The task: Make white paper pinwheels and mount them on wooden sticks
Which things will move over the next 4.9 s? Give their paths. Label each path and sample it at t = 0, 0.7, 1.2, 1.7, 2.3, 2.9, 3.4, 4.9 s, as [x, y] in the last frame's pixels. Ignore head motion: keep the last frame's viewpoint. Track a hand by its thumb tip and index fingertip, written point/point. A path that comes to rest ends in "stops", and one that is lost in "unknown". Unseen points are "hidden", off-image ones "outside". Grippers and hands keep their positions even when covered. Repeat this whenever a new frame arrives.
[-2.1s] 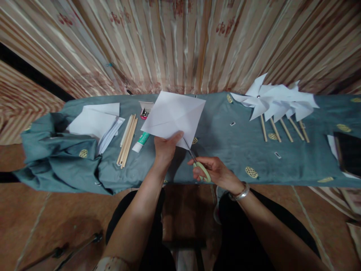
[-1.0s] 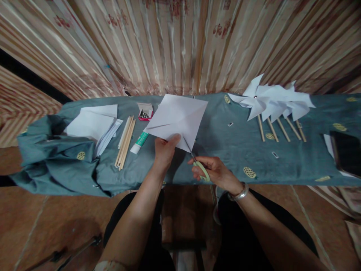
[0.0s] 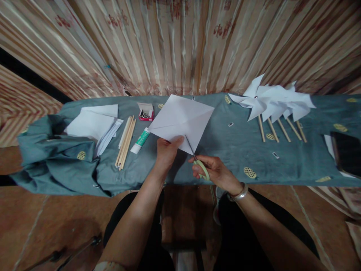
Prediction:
left hand: [185, 137]/[181, 136] [187, 138]/[183, 136] [189, 140]/[185, 136] [189, 140]/[184, 134] [189, 141]/[183, 135] [190, 142]/[185, 135] [191, 142]/[186, 136] [184, 137]/[179, 132]

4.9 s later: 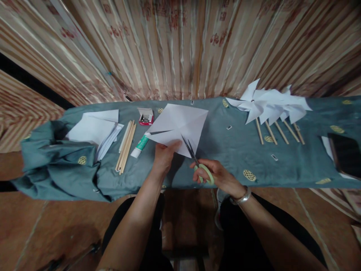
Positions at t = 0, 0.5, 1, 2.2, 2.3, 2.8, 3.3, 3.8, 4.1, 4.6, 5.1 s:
white creased paper square: [179, 129] [183, 134] [196, 150] [182, 122] [177, 120] [167, 115] [171, 115] [173, 116] stops
green-handled scissors: [197, 163] [231, 140] [231, 137] [208, 127] [204, 128] [195, 149] [196, 154] [196, 156] stops
left hand: [183, 141]/[178, 136] [182, 147]/[179, 141] [190, 157]/[190, 151] [177, 129]/[175, 126] [172, 126]/[170, 123] [161, 122]/[160, 117] [165, 122]/[164, 118] [166, 124]/[165, 121] stops
right hand: [193, 171]/[192, 170] [225, 144]/[220, 145] [222, 141]/[219, 143] [198, 129]/[200, 133] [197, 129]/[195, 135] [192, 153]/[187, 154] [191, 159]/[188, 158] [191, 162]/[188, 159] [192, 163]/[189, 160] stops

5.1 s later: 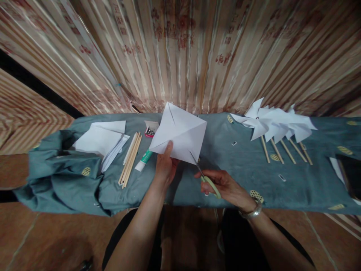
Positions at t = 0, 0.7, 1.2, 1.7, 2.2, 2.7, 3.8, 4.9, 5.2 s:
white creased paper square: [180, 134] [184, 137] [183, 137] [186, 137] [188, 139] [188, 139] [191, 142] stops
left hand: [172, 142]/[171, 135] [175, 145]/[175, 139] [176, 145]/[175, 140] [179, 145]/[177, 139] [181, 146]/[179, 140] [181, 147]/[180, 143] [184, 148]/[183, 144] stops

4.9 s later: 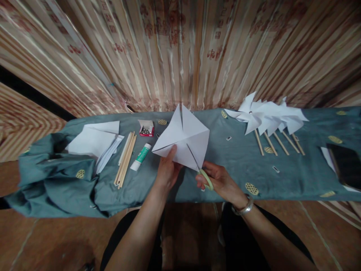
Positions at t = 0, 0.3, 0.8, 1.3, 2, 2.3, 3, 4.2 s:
white creased paper square: [184, 138] [184, 138] [178, 137] [177, 142] [191, 161] [195, 146] [188, 142] [173, 137]
green-handled scissors: [201, 171] [201, 172] [202, 174] [227, 156] [220, 151] [224, 147] [212, 153] [196, 173]
left hand: [177, 145]/[176, 141] [177, 146]/[177, 141] [170, 144]/[170, 140] [169, 146]/[167, 144] [181, 154]/[181, 154] [168, 145]/[183, 148] [192, 159]/[186, 151] [180, 151]/[177, 147]
right hand: [193, 177]/[191, 170] [193, 178]/[192, 172] [195, 189]/[194, 175] [221, 164]/[217, 158] [211, 161]/[213, 154] [213, 152]/[217, 153] [201, 153]/[204, 155] [193, 180]/[189, 180]

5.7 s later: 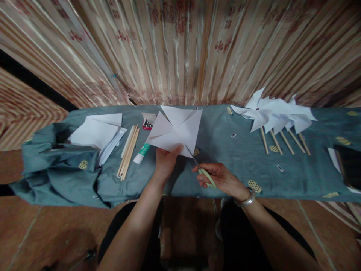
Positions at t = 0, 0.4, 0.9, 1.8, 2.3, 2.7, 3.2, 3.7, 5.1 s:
white creased paper square: [176, 130] [180, 133] [184, 133] [187, 135] [186, 135] [188, 136] [191, 137] [189, 138] [202, 153]
green-handled scissors: [200, 168] [200, 167] [201, 166] [202, 165] [203, 164] [204, 165] [206, 165] [206, 165] [244, 148]
left hand: [184, 145]/[179, 140] [187, 148]/[182, 142] [189, 150]/[185, 144] [192, 151]/[188, 145] [193, 152]/[187, 145] [195, 153]/[189, 145] [197, 155]/[191, 148] [197, 154]/[190, 146] [197, 167]/[190, 152]
right hand: [195, 178]/[193, 174] [197, 177]/[193, 173] [196, 175]/[193, 171] [195, 175]/[198, 172] [195, 174]/[197, 171] [196, 174]/[199, 171] [198, 173]/[199, 171] [197, 172]/[198, 170] [245, 157]/[250, 149]

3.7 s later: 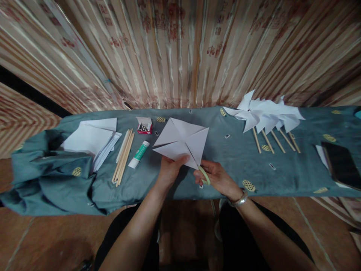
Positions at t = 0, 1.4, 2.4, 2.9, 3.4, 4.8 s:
white creased paper square: [183, 141] [196, 155] [184, 156] stops
green-handled scissors: [200, 167] [236, 149] [234, 151] stops
green and white glue stick: [140, 152] [140, 152] [140, 152] [140, 152] [140, 152] [207, 151]
white glue stick cap: [133, 163] [133, 163] [133, 163] [133, 163] [133, 163] [143, 156]
left hand: [191, 156]/[184, 149] [192, 170]/[185, 155] [180, 170]/[180, 159] [176, 172]/[176, 160] [160, 171]/[162, 164] [149, 156]/[150, 148]
right hand: [191, 175]/[193, 172] [238, 157]/[243, 149] [188, 152]/[194, 139] [207, 150]/[211, 138] [214, 150]/[212, 141] [214, 143]/[210, 148]

